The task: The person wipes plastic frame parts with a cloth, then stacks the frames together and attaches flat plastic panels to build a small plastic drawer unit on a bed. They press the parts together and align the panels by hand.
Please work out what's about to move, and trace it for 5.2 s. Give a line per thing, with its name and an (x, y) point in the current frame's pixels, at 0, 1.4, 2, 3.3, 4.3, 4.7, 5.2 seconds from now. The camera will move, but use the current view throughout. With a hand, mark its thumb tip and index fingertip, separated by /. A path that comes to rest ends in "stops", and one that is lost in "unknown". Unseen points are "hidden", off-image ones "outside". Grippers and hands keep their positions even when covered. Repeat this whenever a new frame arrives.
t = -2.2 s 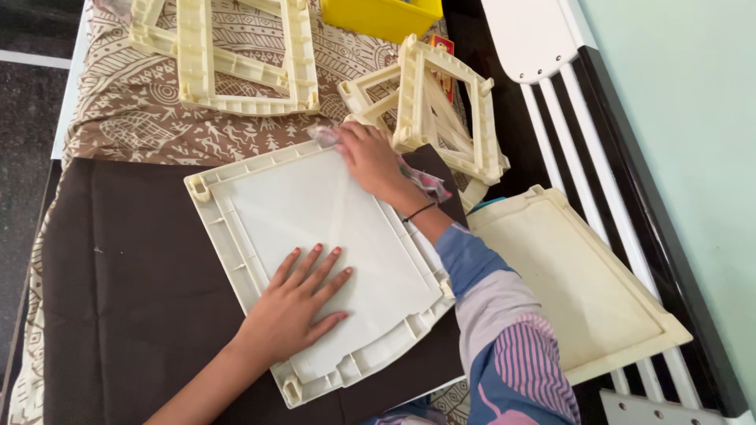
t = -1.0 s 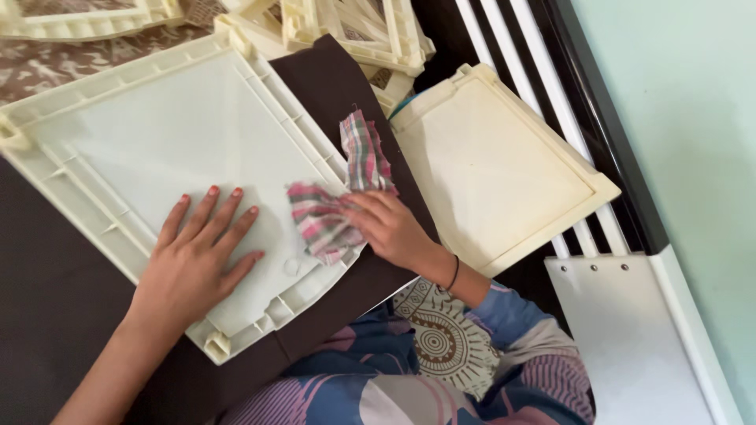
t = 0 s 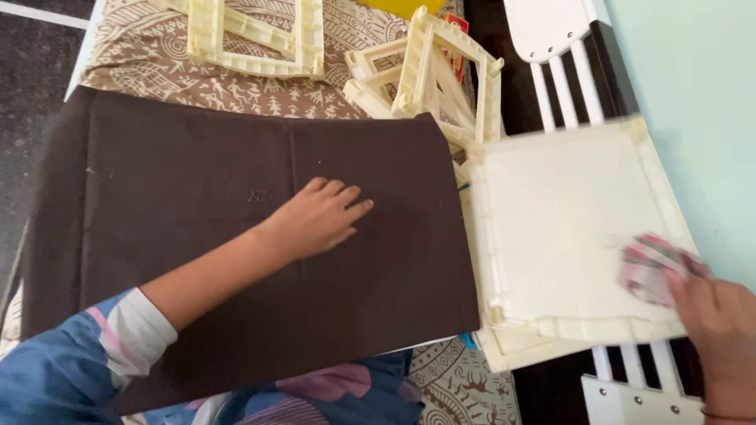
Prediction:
pink checked cloth: (653, 269) (490, 258) (486, 266) (305, 199) (268, 200) (268, 202) (246, 203)
flat cream plastic panel: (575, 230) (562, 215) stops
open cream plastic frame: (255, 24) outside (270, 80) (302, 207) (308, 212) (311, 218) (313, 216)
left hand: (353, 232)/(372, 200) (296, 8)/(273, 0) (97, 64)/(141, 62) (228, 226)/(160, 165) (225, 224)/(170, 175) (224, 224)/(162, 172) (229, 223)/(135, 164)
right hand: (673, 279)/(697, 312) (516, 265)/(526, 267) (531, 278)/(540, 281) (265, 169)/(261, 121) (204, 179)/(179, 121) (215, 168)/(204, 141) (182, 173)/(151, 138)

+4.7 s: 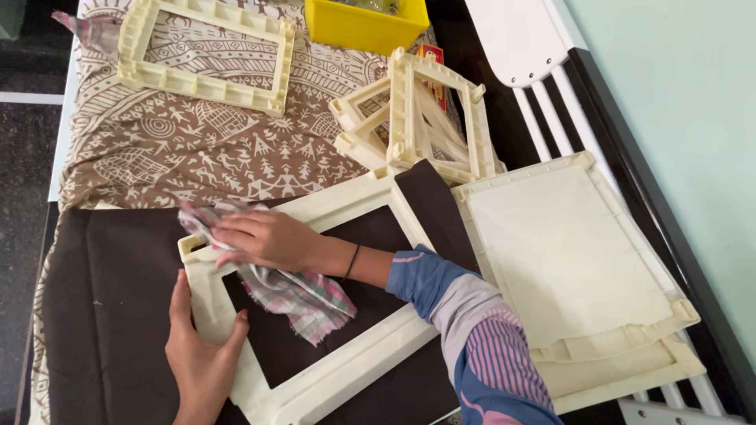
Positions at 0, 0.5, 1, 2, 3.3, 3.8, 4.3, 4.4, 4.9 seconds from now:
pink checked cloth: (283, 283) (264, 292) (323, 269) (379, 226) (389, 228) (441, 276) (337, 337) (309, 356) (288, 417)
left hand: (244, 314)/(180, 275) (250, 313)/(154, 276) (249, 316)/(160, 278) (242, 310)/(177, 274) (245, 314)/(227, 284) (240, 314)/(223, 281) (239, 312)/(222, 282) stops
right hand: (229, 260)/(215, 236) (201, 276)/(168, 248) (306, 233)/(302, 200) (386, 223)/(401, 178) (413, 247)/(408, 234) (456, 319)/(450, 298) (336, 400)/(320, 371) (300, 421)/(282, 400) outside/(304, 398)

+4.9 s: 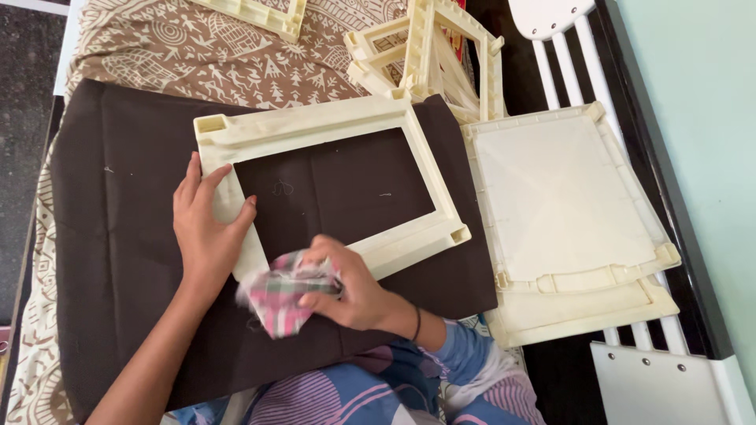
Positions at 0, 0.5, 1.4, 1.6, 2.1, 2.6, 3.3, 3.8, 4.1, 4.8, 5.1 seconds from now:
pink checked cloth: (287, 293) (295, 299) (279, 316) (326, 302) (418, 257) (418, 253) (418, 250) (419, 248) (420, 248) (395, 115) (400, 119)
left hand: (251, 204)/(228, 170) (252, 203)/(227, 169) (258, 207)/(224, 164) (255, 208)/(225, 167) (254, 210)/(230, 169) (253, 210)/(232, 171) (251, 204)/(231, 175) (240, 202)/(229, 178) (234, 194)/(224, 174) (250, 196)/(223, 167) (245, 195)/(222, 169)
right hand: (301, 302)/(303, 280) (313, 303)/(314, 280) (282, 321)/(282, 286) (329, 293)/(332, 268) (426, 231)/(432, 226) (426, 222)/(432, 226) (428, 219)/(434, 224) (431, 219)/(437, 225) (438, 206)/(447, 222) (407, 119)/(415, 101) (410, 123)/(420, 108)

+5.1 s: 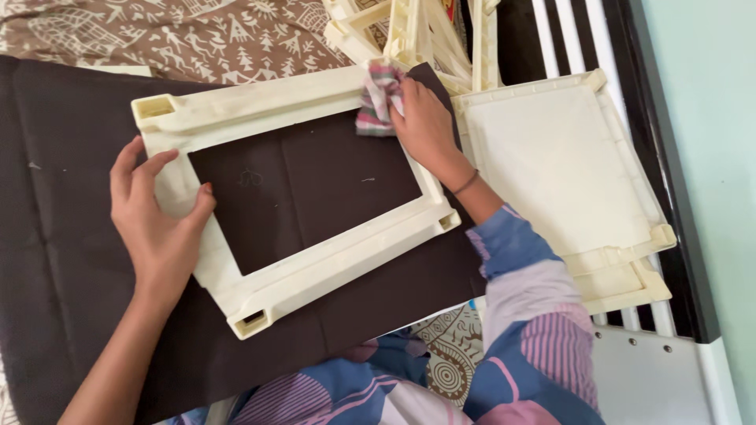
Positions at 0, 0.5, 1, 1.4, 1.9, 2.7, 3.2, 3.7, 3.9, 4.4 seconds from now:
pink checked cloth: (379, 99) (401, 201) (180, 322) (132, 151) (169, 310) (241, 303) (366, 223) (369, 229) (368, 225) (359, 227)
open cream plastic frame: (304, 191) (301, 197) (302, 194) (302, 194) (301, 188) (298, 201) (303, 203) (311, 214) (314, 213) (300, 215)
left hand: (205, 192)/(175, 163) (201, 195)/(174, 165) (180, 187)/(141, 157) (95, 169)/(120, 152) (76, 167)/(74, 140) (209, 200)/(157, 136) (207, 205)/(158, 144) (215, 211)/(166, 150) (187, 199)/(127, 140) (119, 168)/(60, 122)
right hand: (390, 104)/(402, 87) (407, 213)/(415, 208) (232, 313)/(196, 306) (160, 147)/(141, 128) (221, 305)/(189, 320) (275, 327)/(262, 307) (383, 239)/(381, 226) (378, 226)/(379, 219) (379, 225)/(380, 218) (372, 229)/(374, 221)

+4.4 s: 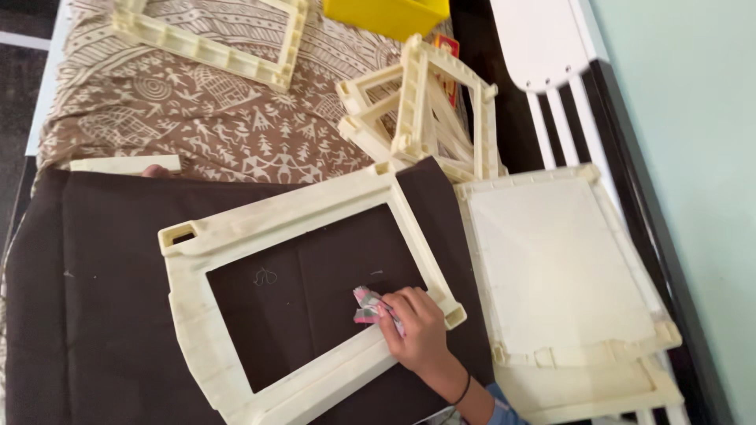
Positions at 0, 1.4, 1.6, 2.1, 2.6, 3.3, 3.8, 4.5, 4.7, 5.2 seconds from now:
pink checked cloth: (371, 307) (323, 196) (321, 196) (321, 199) (320, 199) (207, 227) (177, 242) (183, 241) stops
left hand: (143, 256)/(93, 214) (210, 254)/(168, 221) (210, 254)/(167, 222) (209, 255)/(167, 223) (208, 255)/(164, 221) (207, 252)/(156, 218) (207, 257)/(163, 218) stops
right hand: (384, 310)/(386, 301) (321, 213)/(320, 180) (320, 213)/(318, 180) (319, 215)/(318, 182) (320, 216)/(319, 182) (225, 248)/(205, 209) (209, 258)/(173, 237) (209, 265)/(173, 247) stops

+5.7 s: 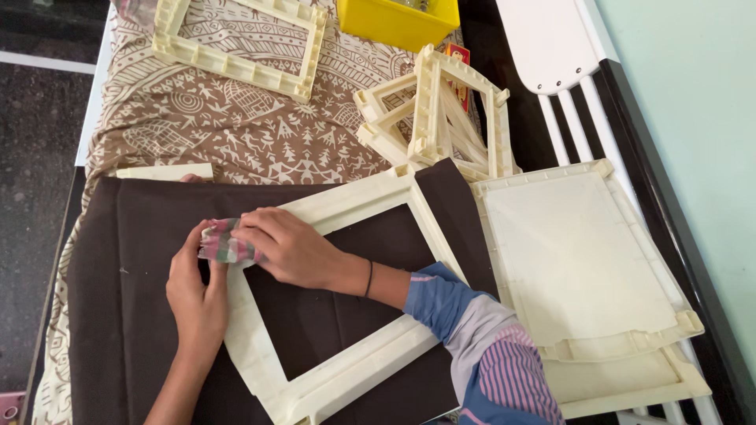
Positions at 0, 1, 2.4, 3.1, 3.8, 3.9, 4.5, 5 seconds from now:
pink checked cloth: (224, 242) (204, 257) (199, 260) (204, 257) (398, 190) (426, 176) (432, 282) (418, 308)
left hand: (221, 251)/(201, 221) (231, 275)/(204, 226) (232, 263)/(219, 235) (237, 266)/(208, 230) (243, 257)/(203, 225) (241, 256)/(202, 225) stops
right hand: (258, 257)/(236, 230) (233, 278)/(210, 242) (220, 277)/(212, 237) (234, 259)/(224, 235) (417, 198)/(419, 171) (432, 197)/(433, 189) (456, 298)/(449, 269) (435, 319)/(440, 308)

